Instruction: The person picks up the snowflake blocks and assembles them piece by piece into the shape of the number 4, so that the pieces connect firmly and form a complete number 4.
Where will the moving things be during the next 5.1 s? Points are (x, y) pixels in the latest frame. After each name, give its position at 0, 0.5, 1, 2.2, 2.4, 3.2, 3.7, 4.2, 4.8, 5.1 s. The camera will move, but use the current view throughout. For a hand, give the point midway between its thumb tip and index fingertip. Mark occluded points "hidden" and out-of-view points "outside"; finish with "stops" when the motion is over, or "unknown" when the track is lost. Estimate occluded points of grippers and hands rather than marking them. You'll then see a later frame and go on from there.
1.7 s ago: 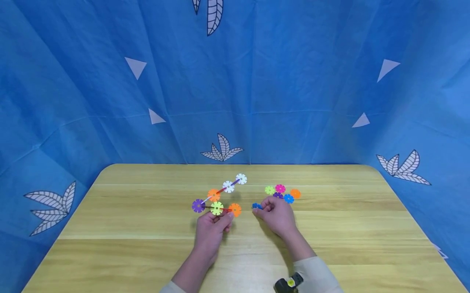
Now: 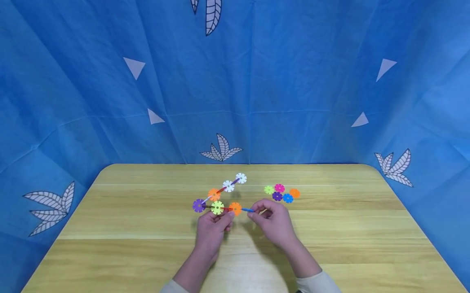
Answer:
right hand: (251, 213) (249, 213) (247, 212) (269, 206) (278, 203) (287, 200) (288, 203) (288, 200) (289, 204) (290, 205)

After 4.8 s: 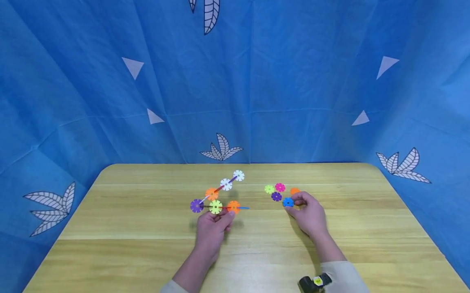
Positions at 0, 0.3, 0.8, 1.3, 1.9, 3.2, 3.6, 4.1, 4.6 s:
blue snowflake block: (288, 203) (289, 202) (284, 204) (274, 205) (261, 209) (255, 213) stops
right hand: (290, 203) (290, 204) (287, 205) (277, 206) (265, 210) (260, 212) stops

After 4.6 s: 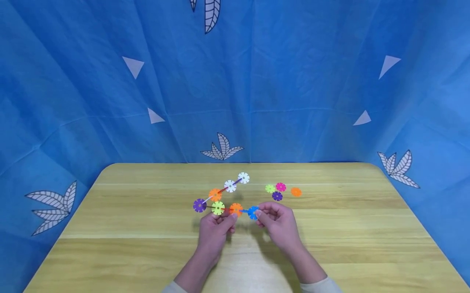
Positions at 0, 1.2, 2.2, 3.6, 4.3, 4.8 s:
blue snowflake block: (253, 212) (260, 209) (254, 206) (251, 202) stops
left hand: (237, 214) (234, 213) (236, 208) (232, 206) stops
right hand: (257, 212) (264, 206) (260, 204) (276, 197) (277, 198) (276, 204)

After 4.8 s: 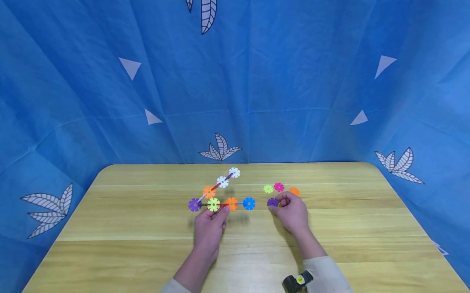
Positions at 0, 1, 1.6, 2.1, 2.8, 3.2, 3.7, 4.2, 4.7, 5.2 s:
purple snowflake block: (272, 203) (258, 216) (245, 219) (240, 218) stops
right hand: (274, 204) (260, 218) (249, 222) (243, 222) (240, 220) (238, 221) (238, 219) (241, 212) (237, 213) (238, 215)

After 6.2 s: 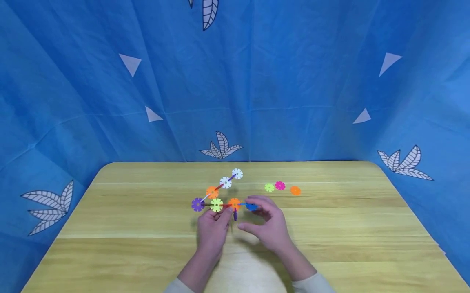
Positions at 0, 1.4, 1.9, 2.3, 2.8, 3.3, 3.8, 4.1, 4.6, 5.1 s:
orange snowflake block: (295, 190) (295, 190) (295, 190) (296, 191) (295, 193) (293, 196) (282, 202) (274, 207) (262, 214) (252, 219)
right hand: (244, 212) (298, 189) (298, 189) (297, 190) (298, 193) (296, 197) (285, 203) (277, 208) (266, 215) (255, 218)

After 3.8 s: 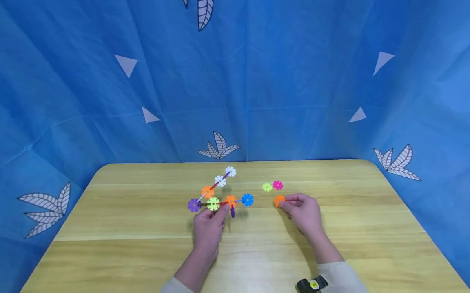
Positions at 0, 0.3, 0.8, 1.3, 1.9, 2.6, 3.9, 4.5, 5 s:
orange snowflake block: (279, 201) (271, 206) (260, 213) (250, 218) (241, 223) stops
right hand: (283, 202) (275, 207) (264, 214) (253, 217) (244, 222) (242, 223) (237, 218) stops

